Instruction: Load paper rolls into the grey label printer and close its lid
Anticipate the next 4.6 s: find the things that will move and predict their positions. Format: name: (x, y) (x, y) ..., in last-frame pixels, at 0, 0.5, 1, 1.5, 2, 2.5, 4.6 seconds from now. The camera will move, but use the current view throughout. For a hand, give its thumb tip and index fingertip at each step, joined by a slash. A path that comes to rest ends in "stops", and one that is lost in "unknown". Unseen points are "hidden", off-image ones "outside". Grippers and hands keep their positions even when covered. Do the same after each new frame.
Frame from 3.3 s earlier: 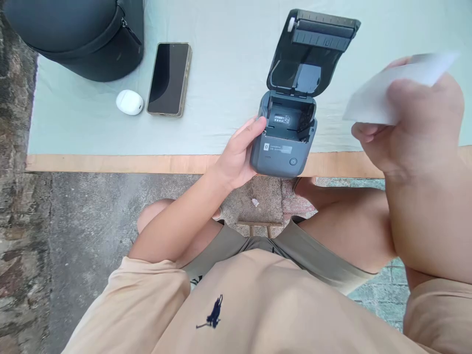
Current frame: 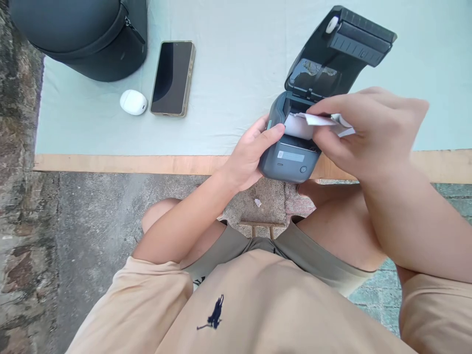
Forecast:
thin paper roll with wide black core: (302, 125) (290, 130) (298, 139) (294, 153) hidden hidden hidden
left hand: (287, 118)/(294, 117) (288, 130)/(285, 120) (293, 147)/(286, 110) (295, 147)/(280, 100) (288, 121)/(292, 119) (274, 113)/(297, 117) (280, 118)/(302, 122)
right hand: (324, 125)/(310, 118) (308, 140)/(306, 136) unknown

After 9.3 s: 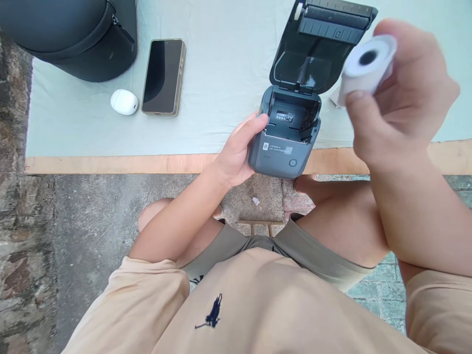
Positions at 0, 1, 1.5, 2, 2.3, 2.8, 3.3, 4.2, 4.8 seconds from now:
white paper roll with narrow core: hidden (300, 122) (300, 116) (293, 126) (289, 129) (285, 131) (286, 130) (287, 134) (288, 138)
left hand: (267, 117)/(289, 116) (281, 114)/(289, 114) (286, 117)/(291, 112) (284, 115)/(289, 117) (282, 116)/(284, 112) (288, 132)/(282, 115) (285, 133)/(278, 109) (285, 139)/(278, 110) (287, 144)/(279, 113)

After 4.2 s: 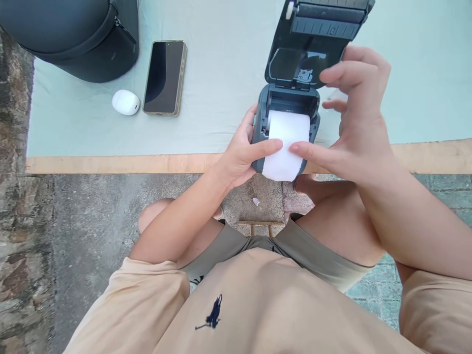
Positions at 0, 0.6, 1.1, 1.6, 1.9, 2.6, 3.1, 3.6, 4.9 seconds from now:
white paper roll with narrow core: (288, 133) (289, 137) (288, 158) hidden hidden hidden hidden (291, 129) (427, 58)
left hand: (286, 138)/(278, 109) (288, 143)/(280, 112) (287, 134)/(281, 108) (284, 120)/(284, 110) (284, 122)/(282, 111) (259, 104)/(287, 113) (256, 111)/(279, 113) (265, 109)/(292, 113) (258, 104)/(289, 112)
right hand: (287, 156)/(315, 77) (317, 129)/(323, 96) (315, 125)/(311, 93) (303, 139)/(304, 87) (300, 143)/(305, 89) (317, 120)/(304, 85) (304, 143)/(308, 85) (345, 95)/(351, 70) (431, 57)/(383, 65)

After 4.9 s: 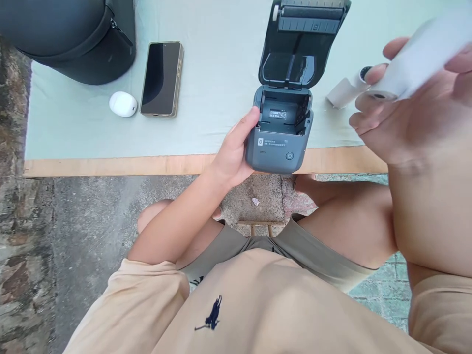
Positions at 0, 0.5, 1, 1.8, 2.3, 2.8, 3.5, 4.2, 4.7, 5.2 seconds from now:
thin paper roll with wide black core: (353, 88) (353, 88) (353, 88) (353, 83) (386, 62) (333, 95) (286, 124) (277, 132) (282, 142) (280, 155)
white paper roll with narrow core: (420, 57) (442, 74) (396, 83) hidden hidden hidden (400, 87) stops
left hand: (254, 105)/(286, 112) (262, 110)/(289, 112) (262, 107)/(289, 114) (260, 108)/(289, 111) (261, 110)/(289, 112) (267, 103)/(288, 114) (273, 110)/(285, 116) (280, 123)/(277, 114) (283, 132)/(279, 117) (283, 130)/(278, 113)
right hand: (423, 57)/(378, 65) (377, 88)/(384, 72) (362, 89)/(388, 71) (334, 101)/(348, 75) (401, 56)/(385, 39) unknown

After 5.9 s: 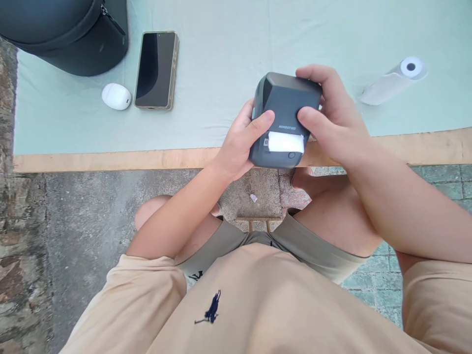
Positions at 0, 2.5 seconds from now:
left hand: (274, 100)/(281, 103) (311, 244)/(315, 198)

